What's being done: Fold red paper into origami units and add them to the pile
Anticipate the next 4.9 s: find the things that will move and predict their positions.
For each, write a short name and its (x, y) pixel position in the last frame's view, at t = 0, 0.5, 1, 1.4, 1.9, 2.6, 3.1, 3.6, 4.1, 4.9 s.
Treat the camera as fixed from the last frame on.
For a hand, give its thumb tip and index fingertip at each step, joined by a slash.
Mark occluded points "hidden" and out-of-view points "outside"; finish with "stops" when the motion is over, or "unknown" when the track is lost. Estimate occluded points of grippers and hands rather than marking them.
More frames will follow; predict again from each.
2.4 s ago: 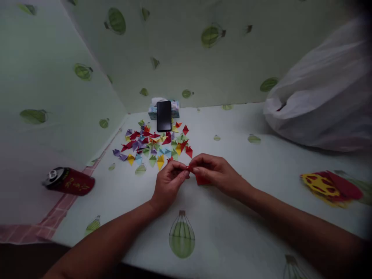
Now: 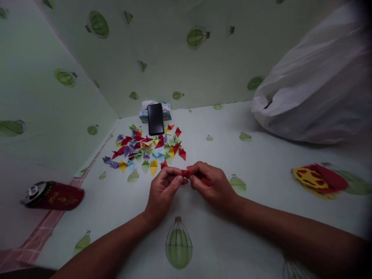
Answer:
left hand: (182, 175)/(181, 174) (186, 179)/(183, 176) (188, 182)/(184, 176) (186, 178)/(182, 177) (186, 179)/(182, 177) (182, 178)/(184, 178) (181, 179)/(186, 181) (179, 178)/(184, 179) (182, 179)/(185, 180) (185, 177)/(183, 176)
right hand: (191, 176)/(191, 180) (190, 181)/(187, 187) (190, 179)/(189, 184) (192, 177)/(191, 181) (192, 176)/(196, 181) (193, 174)/(191, 177) (195, 172)/(196, 178) (193, 173)/(191, 177) (192, 169)/(196, 175) (189, 172)/(195, 174)

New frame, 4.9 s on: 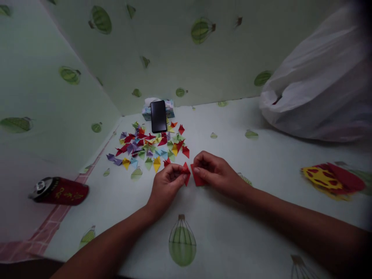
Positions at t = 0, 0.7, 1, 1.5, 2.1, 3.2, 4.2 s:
right hand: (193, 170)/(198, 171) (192, 174)/(195, 177) (191, 175)/(193, 176) (192, 175)/(194, 179) (195, 172)/(195, 179) (193, 175)/(191, 181) (194, 173)/(194, 178)

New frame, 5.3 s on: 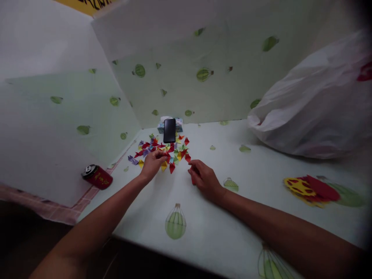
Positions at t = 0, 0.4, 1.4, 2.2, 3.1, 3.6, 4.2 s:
red origami crane: (167, 157) (158, 171) stops
left hand: (166, 157)/(167, 156) (156, 171)/(158, 169) (155, 171)/(155, 169) (153, 171)/(157, 173) (155, 171)/(156, 173) (157, 171)/(158, 170) (157, 171)/(158, 171)
right hand: (191, 170)/(188, 166) (191, 170)/(187, 166) (198, 161)/(197, 158) (198, 161)/(198, 157) (203, 157)/(202, 155) stops

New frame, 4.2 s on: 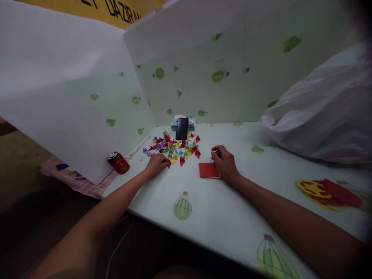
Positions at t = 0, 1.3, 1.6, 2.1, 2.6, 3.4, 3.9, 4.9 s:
red origami crane: (169, 164) (174, 165) (193, 166) stops
left hand: (168, 163)/(170, 163) (173, 163)/(174, 163) (192, 165)/(191, 166) (187, 160)/(189, 159) (188, 161)/(190, 163) stops
right hand: (213, 153)/(212, 152) (196, 166)/(194, 165) (193, 167)/(193, 168) (196, 165)/(195, 168) stops

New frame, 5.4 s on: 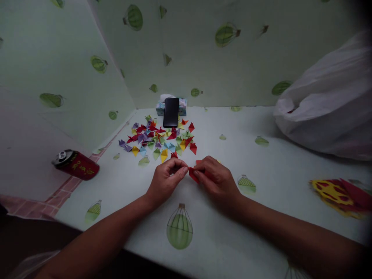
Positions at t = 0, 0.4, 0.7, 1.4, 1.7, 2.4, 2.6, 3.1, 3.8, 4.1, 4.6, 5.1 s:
red origami crane: (193, 174) (193, 175) (192, 176) (193, 175) (194, 172) (187, 167) (163, 153) (151, 155) (129, 160) stops
left hand: (188, 168)/(187, 170) (187, 169)/(186, 172) (186, 169)/(186, 173) (186, 169)/(187, 171) (187, 166)/(187, 163) (186, 167)/(187, 166) (164, 152)/(165, 151) (149, 153)/(151, 151) (129, 162)/(132, 159) (128, 158)/(128, 155) (147, 145)/(149, 146) (171, 156)/(172, 158)
right hand: (195, 171)/(195, 178) (195, 172)/(195, 179) (195, 172)/(195, 180) (195, 172)/(195, 178) (197, 169)/(196, 174) (196, 171)/(194, 169) (201, 165)/(198, 165) (202, 164)/(200, 164) (202, 164)/(200, 165) (202, 164)/(200, 166) (211, 159)/(211, 156) (208, 172)/(210, 160)

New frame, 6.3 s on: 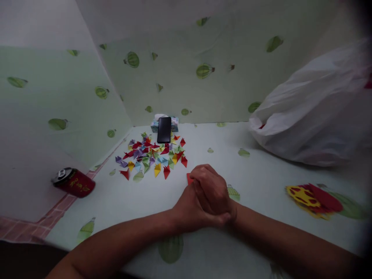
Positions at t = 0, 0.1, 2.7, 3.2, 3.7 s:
left hand: (231, 218)/(215, 198) (232, 219)/(214, 198) (230, 222)/(215, 204) (231, 220)/(217, 208) (236, 224)/(215, 210)

